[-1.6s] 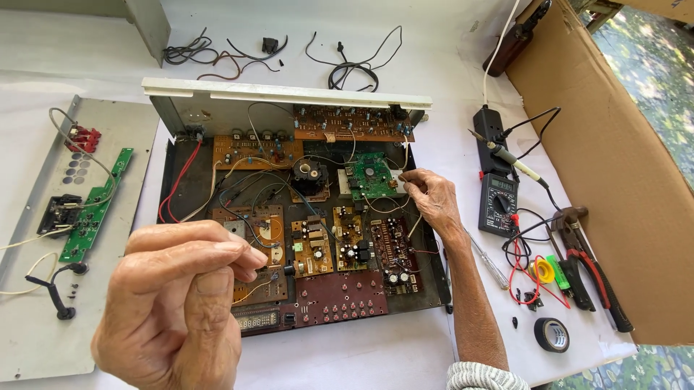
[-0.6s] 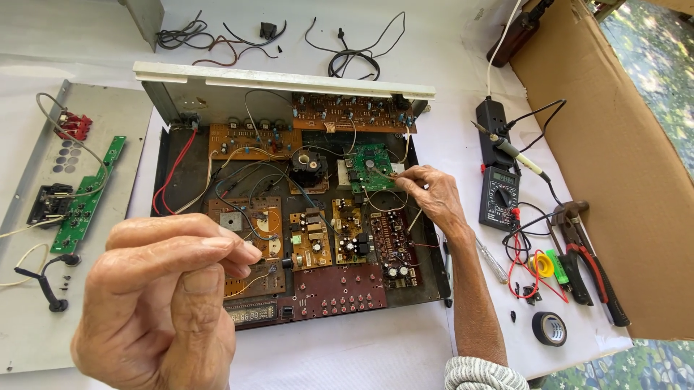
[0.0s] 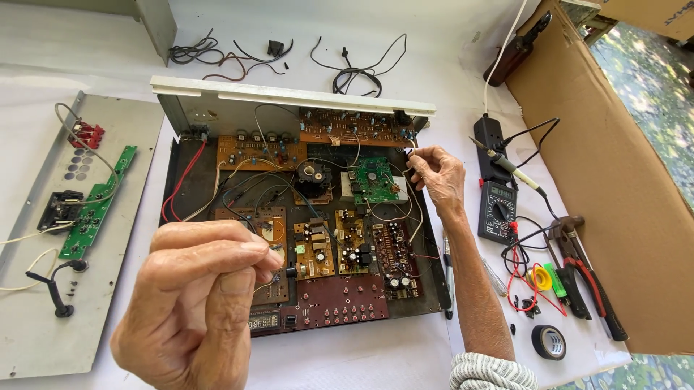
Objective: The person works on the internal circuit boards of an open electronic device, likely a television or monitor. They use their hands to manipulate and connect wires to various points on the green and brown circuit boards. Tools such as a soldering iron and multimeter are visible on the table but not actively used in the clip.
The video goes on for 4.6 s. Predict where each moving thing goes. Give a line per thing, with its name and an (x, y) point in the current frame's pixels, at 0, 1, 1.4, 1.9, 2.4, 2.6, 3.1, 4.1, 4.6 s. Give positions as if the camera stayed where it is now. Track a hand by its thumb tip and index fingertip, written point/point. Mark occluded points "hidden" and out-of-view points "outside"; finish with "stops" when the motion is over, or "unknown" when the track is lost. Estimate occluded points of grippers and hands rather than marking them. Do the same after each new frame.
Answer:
thick white wire: (421, 214) (421, 211) (420, 211) (420, 222) (420, 222) (422, 214) (422, 211) (417, 227) (414, 231)
left hand: (245, 263)/(250, 253) (252, 262)/(255, 256) (242, 260)/(244, 258) (231, 257)/(232, 254) (231, 258)/(232, 254) (228, 259)/(229, 252) (237, 259)/(237, 256) stops
right hand: (411, 158)/(409, 157) (402, 159)/(409, 152) (411, 174)/(411, 168) (404, 196)/(408, 193) (405, 191)/(399, 187) (408, 184)/(405, 181) (410, 181)/(409, 177) (407, 216)/(407, 220) (406, 223)/(402, 226)

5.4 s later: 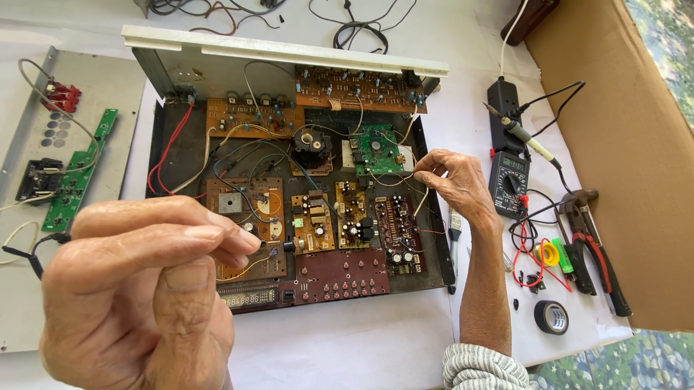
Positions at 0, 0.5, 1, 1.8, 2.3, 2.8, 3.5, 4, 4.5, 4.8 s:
thick white wire: (425, 194) (427, 186) (423, 200) (428, 190) (420, 209) stops
left hand: (192, 248)/(196, 241) (199, 250)/(202, 241) (213, 248)/(214, 248) (219, 247)/(223, 246) (219, 249)/(223, 247) (229, 249)/(232, 246) (232, 249)/(240, 249) (228, 248)/(237, 239) (229, 251)/(241, 245) (234, 250)/(243, 245)
right hand: (418, 174)/(415, 175) (421, 158)/(419, 159) (410, 164)/(413, 160) (414, 161)/(412, 152) (402, 183)/(401, 180) (398, 193)/(397, 194) (399, 198)/(398, 205) (399, 193)/(386, 189) (398, 191)/(386, 182) (402, 190)/(388, 179)

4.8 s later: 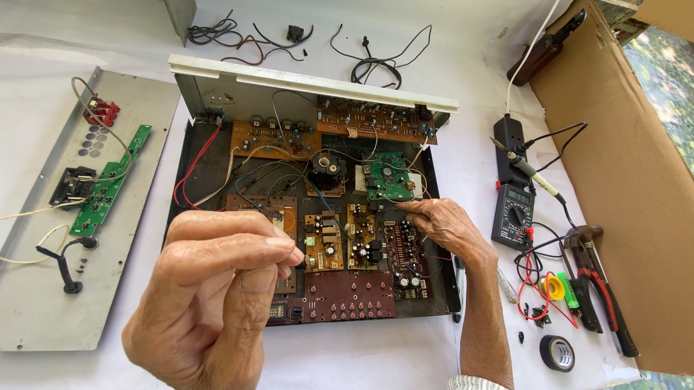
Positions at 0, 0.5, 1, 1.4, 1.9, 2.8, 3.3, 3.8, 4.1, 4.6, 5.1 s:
right hand: (408, 215)/(396, 204) (401, 211)/(411, 213) (406, 214)/(411, 210) (415, 215)/(413, 211) (422, 202)/(423, 197) (412, 198)/(408, 185) (408, 205)/(407, 193) (416, 203)/(424, 174) (412, 199)/(414, 174) (411, 197)/(415, 174) (414, 189)/(420, 180)

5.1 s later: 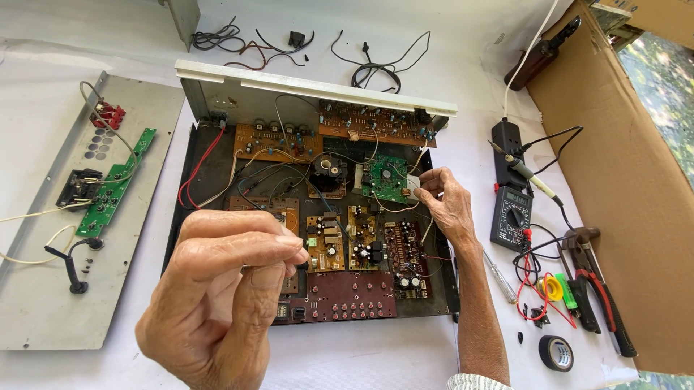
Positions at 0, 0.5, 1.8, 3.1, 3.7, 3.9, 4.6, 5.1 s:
left hand: (273, 254)/(287, 250) (274, 252)/(284, 247) (254, 243)/(257, 239) (386, 197)/(402, 184) (383, 198)/(386, 197) (386, 201)/(385, 204) (379, 199)/(377, 204) (387, 191)/(380, 200)
right hand: (415, 189)/(421, 181) (420, 195)/(414, 178) (409, 198)/(404, 197) (409, 209)/(407, 210) (401, 209)/(400, 209) (402, 208)/(402, 207) (403, 204)/(401, 199) (394, 201)/(397, 203)

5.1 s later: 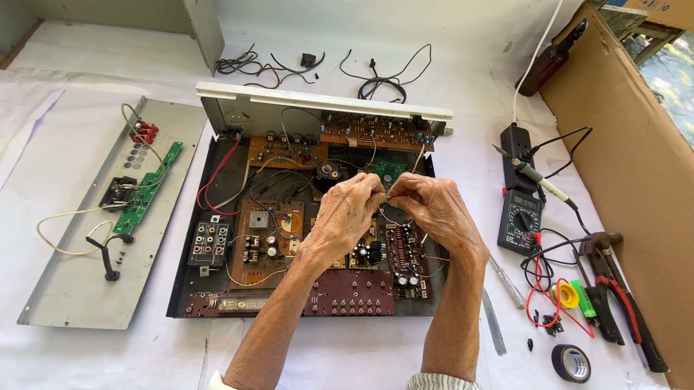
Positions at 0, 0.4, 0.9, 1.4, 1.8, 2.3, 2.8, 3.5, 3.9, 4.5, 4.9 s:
thin beige and orange wire: (390, 220) (386, 222) (389, 222) (394, 221) (396, 221) (392, 216) (399, 189) (397, 196) (383, 207) (389, 200) (419, 187)
left hand: (383, 192)/(377, 201) (374, 184)/(372, 198) (386, 194)/(385, 191) (378, 190)/(376, 196) (369, 173)/(371, 181) (396, 193)/(396, 177) (395, 195)/(396, 192) (389, 199)/(394, 195) (364, 183)/(370, 180) (382, 192)/(388, 191) (365, 182)/(374, 181)
right hand: (390, 201)/(392, 203) (386, 201)/(389, 206) (390, 198)/(392, 203) (387, 199)/(388, 201) (390, 197)/(391, 197) (394, 190)/(393, 185) (408, 171)/(398, 177) (398, 176)/(401, 180) (394, 178)/(400, 182) (400, 169)/(407, 172) (462, 146)/(464, 158)

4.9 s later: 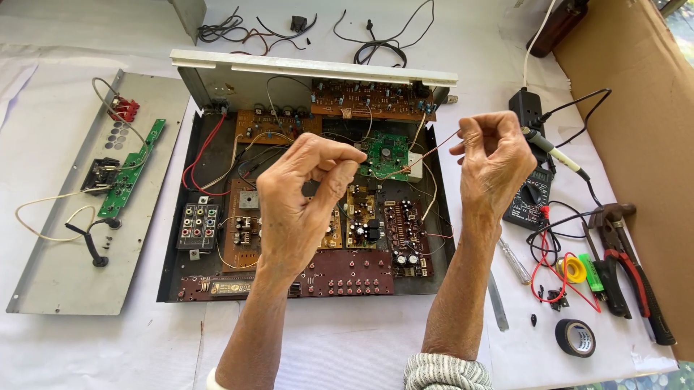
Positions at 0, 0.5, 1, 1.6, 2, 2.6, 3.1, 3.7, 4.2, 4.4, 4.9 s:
thin beige and orange wire: (418, 161) (419, 165) (405, 172) (400, 172) (399, 175) (398, 177) (399, 180) (393, 193) (398, 190) (398, 193) (393, 196)
left hand: (352, 159)/(362, 157) (341, 165)/(353, 165) (296, 169)/(314, 168) (293, 172)/(309, 173) (243, 175)/(256, 160) (147, 189)/(167, 164) (343, 209)/(351, 201) (374, 239)/(379, 224) (377, 244)/(373, 225) (409, 269)/(399, 261) (398, 328)/(406, 331)
right hand: (465, 113)/(468, 128) (461, 114)/(463, 129) (439, 121)/(447, 135) (433, 122)/(442, 135) (428, 123)/(437, 138) (427, 123)/(437, 139) (414, 132)/(426, 143) (405, 137)/(417, 143) (405, 139)/(415, 144) (406, 142)/(416, 148) (396, 148)/(404, 157)

